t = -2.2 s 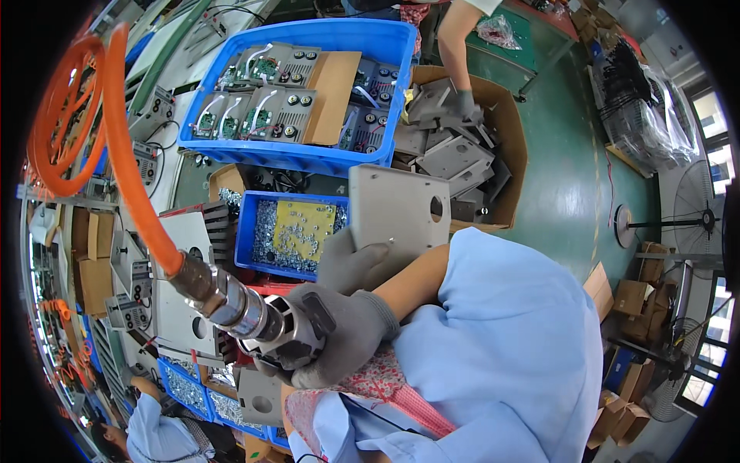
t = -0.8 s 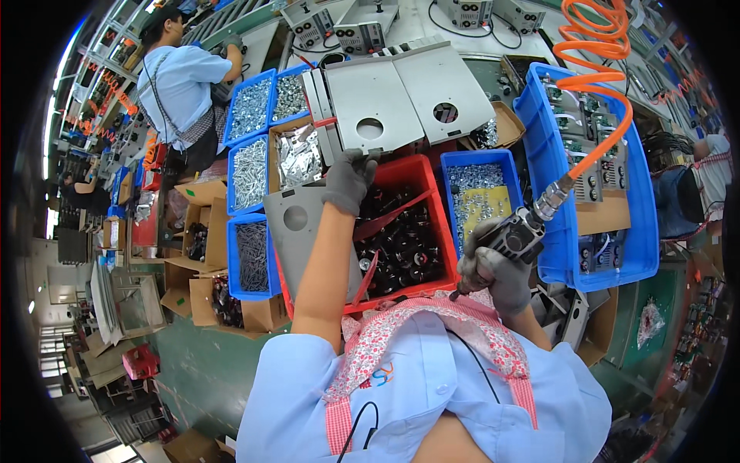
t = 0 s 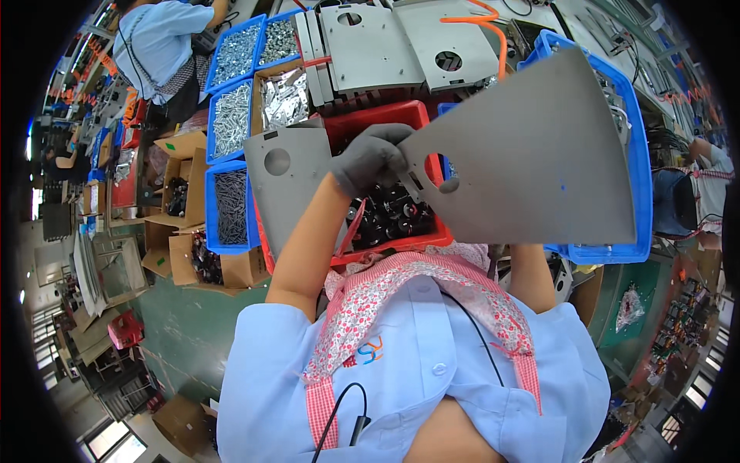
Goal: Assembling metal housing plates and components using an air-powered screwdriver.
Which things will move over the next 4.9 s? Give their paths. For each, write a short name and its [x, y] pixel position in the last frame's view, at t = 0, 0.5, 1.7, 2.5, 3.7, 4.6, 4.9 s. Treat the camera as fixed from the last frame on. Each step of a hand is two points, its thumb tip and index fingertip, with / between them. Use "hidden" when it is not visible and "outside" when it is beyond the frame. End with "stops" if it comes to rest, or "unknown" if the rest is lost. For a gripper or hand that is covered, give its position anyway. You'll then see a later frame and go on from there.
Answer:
air-powered screwdriver: [526, 185] [526, 184] [506, 206] [565, 171] [514, 143] [570, 216] [572, 233]
gray metal housing plate: [526, 162] [490, 140] [444, 203] [400, 108] [393, 138] [442, 149] [446, 152]
left hand: [396, 164]/[421, 147] [398, 198]/[388, 191] [415, 226]/[425, 210] [336, 173]/[346, 160] [355, 185]/[356, 171] [427, 194]/[420, 177] [429, 197]/[424, 176]
right hand: [521, 168]/[500, 166] [530, 171]/[510, 174] [500, 190]/[489, 193] [549, 163]/[553, 154] [493, 139]/[502, 133] [528, 206]/[556, 171] [526, 222]/[546, 180]

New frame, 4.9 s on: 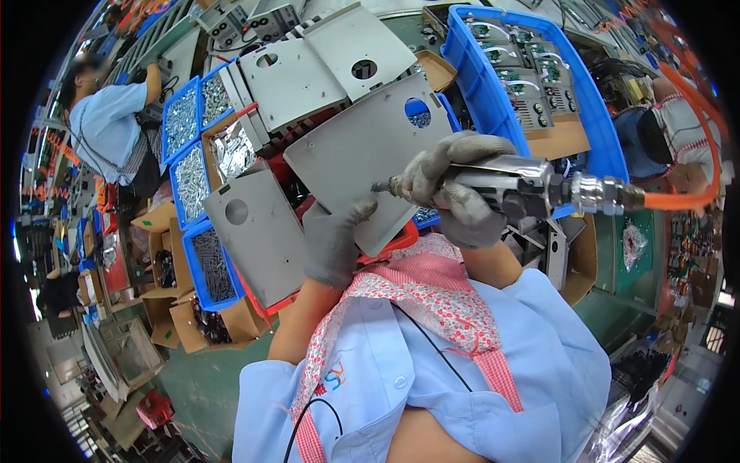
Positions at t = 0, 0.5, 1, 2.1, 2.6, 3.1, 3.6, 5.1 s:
air-powered screwdriver: [503, 188] [551, 248] [570, 255] [388, 183] [505, 201] [485, 190] [466, 183] [483, 142]
gray metal housing plate: [364, 156] [514, 128] hidden hidden hidden hidden hidden hidden
gray metal housing plate: [257, 235] [257, 235] [257, 235] [354, 160] [455, 195] [420, 183] [404, 180] [327, 147]
left hand: [369, 203]/[362, 185] [461, 203]/[454, 163] [470, 218]/[470, 205] [327, 151]/[320, 130] [367, 207]/[356, 207] [368, 190]/[374, 179] [372, 197]/[379, 187] [300, 208]/[305, 198]
right hand: [451, 195]/[451, 145] [460, 222]/[462, 175] [547, 275]/[570, 212] [385, 208]/[372, 178] [493, 194]/[492, 185] [478, 179]/[472, 172] [456, 177]/[448, 167] [464, 141]/[472, 131]

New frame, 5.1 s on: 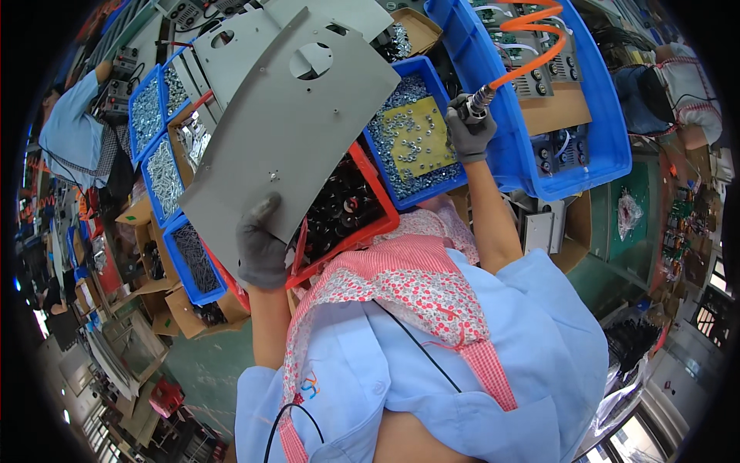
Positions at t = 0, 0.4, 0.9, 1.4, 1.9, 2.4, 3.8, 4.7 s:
air-powered screwdriver: [472, 111] [494, 117] [496, 174] [508, 205] [529, 223] [562, 360] [462, 146] [461, 155]
gray metal housing plate: [289, 133] [281, 162] [344, 145] [355, 146] [394, 112] [611, 255] hidden hidden
gray metal housing plate: [341, 14] [341, 14] [341, 14] [341, 14] [341, 14] [341, 14] [378, 21] [501, 114]
left hand: [267, 204]/[271, 191] [289, 204]/[280, 180] [347, 203]/[341, 179] [350, 201]/[347, 178] [361, 205]/[354, 175] [559, 246]/[566, 238] [369, 135]/[369, 108] [328, 155]/[323, 158]
right hand: [449, 110]/[458, 99] [475, 106]/[479, 95] [466, 169]/[454, 125] [470, 216]/[469, 157] [426, 214]/[433, 166] [480, 336]/[505, 303] [463, 133]/[444, 110] [471, 141]/[455, 133]

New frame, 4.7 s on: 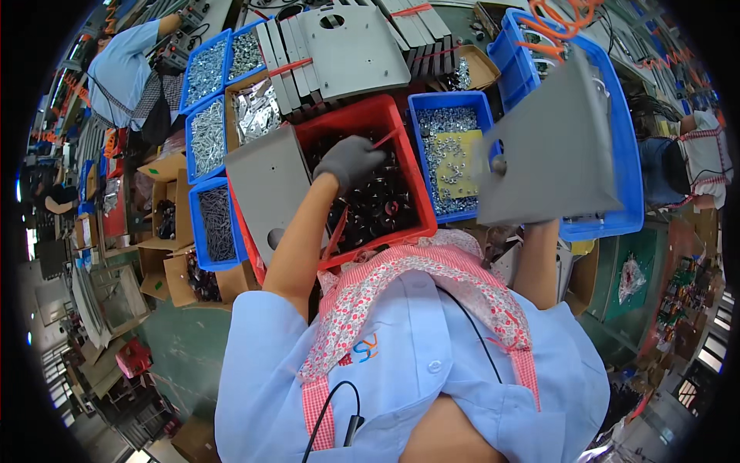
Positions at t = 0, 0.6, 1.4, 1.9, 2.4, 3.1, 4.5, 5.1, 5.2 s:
air-powered screwdriver: [507, 181] [504, 186] [496, 181] [503, 178] [554, 154] [531, 157] [487, 163] [551, 172] [547, 173]
gray metal housing plate: [549, 150] [440, 151] [447, 173] [452, 172] [355, 64] [349, 89] [354, 124] [413, 130] [422, 132]
left hand: [384, 156]/[376, 159] [378, 156]/[386, 146] [398, 181]/[408, 172] [398, 184]/[410, 171] [288, 151]/[302, 130] [307, 160]/[311, 148] [343, 164]/[343, 152] [394, 177]/[389, 160] [402, 184]/[398, 164]
right hand: [518, 170]/[506, 161] [495, 184]/[488, 174] [484, 191]/[482, 184] [492, 187]/[490, 176] [541, 144]/[544, 139] [511, 149]/[520, 143] [465, 162]/[472, 153] [529, 165]/[529, 134] [525, 176]/[531, 132]

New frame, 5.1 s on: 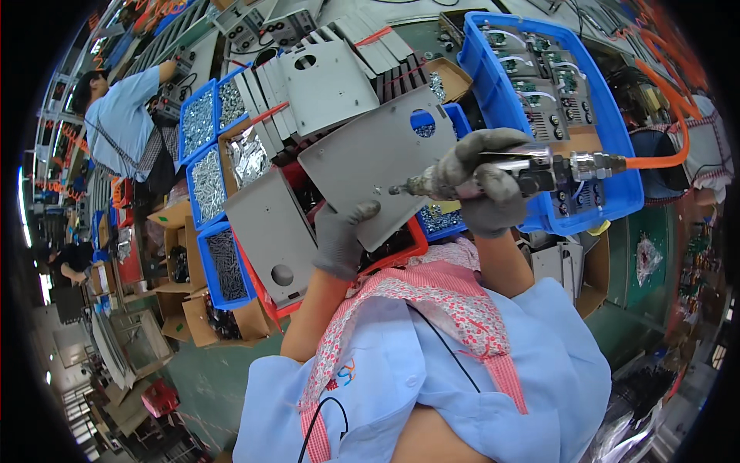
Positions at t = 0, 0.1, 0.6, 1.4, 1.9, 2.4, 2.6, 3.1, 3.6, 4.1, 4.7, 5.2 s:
air-powered screwdriver: [509, 174] [505, 175] [502, 192] [538, 264] [500, 195] [481, 182] [460, 179] [483, 182] [502, 185] [514, 196] [508, 200] [483, 205]
gray metal housing plate: [376, 160] [383, 160] [399, 161] hidden hidden hidden hidden hidden hidden hidden hidden hidden
gray metal housing plate: [272, 235] [272, 235] [272, 235] [272, 235] [273, 235] [281, 235] [288, 229] [416, 278] [430, 155] [450, 173] [437, 186] [417, 199]
left hand: [373, 204]/[368, 188] [380, 210]/[377, 191] [390, 210]/[389, 195] [475, 218]/[482, 209] [251, 207]/[234, 201] [239, 189]/[235, 190] [268, 177]/[263, 170] [423, 195]/[438, 188] [365, 143]/[366, 152] [382, 211]/[387, 196] [370, 186]/[373, 177] [356, 183]/[388, 185]
right hand: [485, 171]/[479, 141] [483, 183]/[481, 138] [455, 194]/[456, 170] [468, 281]/[464, 237] [487, 188]/[479, 171] [462, 191]/[458, 177] [446, 184]/[440, 172] [428, 182]/[409, 171] [508, 178]/[484, 167] [518, 181]/[502, 171] [503, 185]/[495, 177] [473, 187]/[468, 181]

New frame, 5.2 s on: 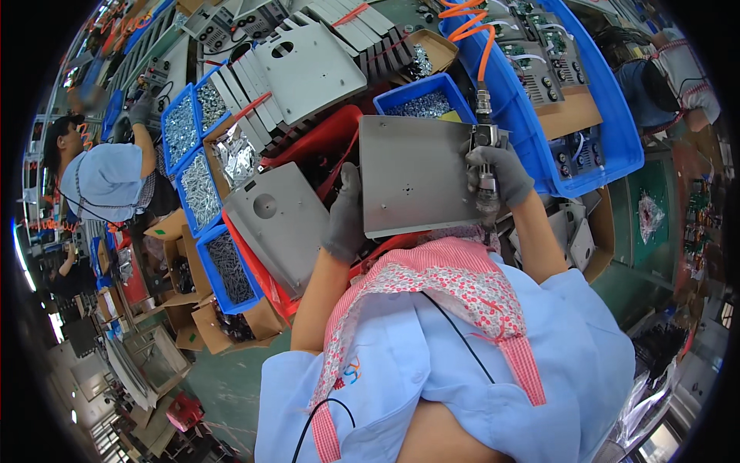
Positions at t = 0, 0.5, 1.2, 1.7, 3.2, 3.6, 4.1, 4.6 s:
air-powered screwdriver: [486, 174] [491, 172] [517, 127] [485, 128] [509, 145] [525, 170] [548, 263] [575, 233]
gray metal housing plate: [419, 174] [435, 172] [323, 111] [322, 122] [395, 145] [421, 153] [582, 210] hidden
left hand: [351, 166]/[385, 164] [387, 198]/[392, 186] [289, 186]/[294, 173] [299, 182]/[302, 178] [384, 192]/[379, 177] [392, 196]/[384, 177] [401, 178]/[404, 164] [494, 202]/[498, 190]
right hand: [473, 156]/[467, 150] [480, 156]/[475, 149] [501, 121]/[507, 116] [467, 125]/[472, 115] [494, 146]/[484, 100] [467, 169]/[471, 136] [524, 228]/[534, 190] [525, 244]/[528, 209]

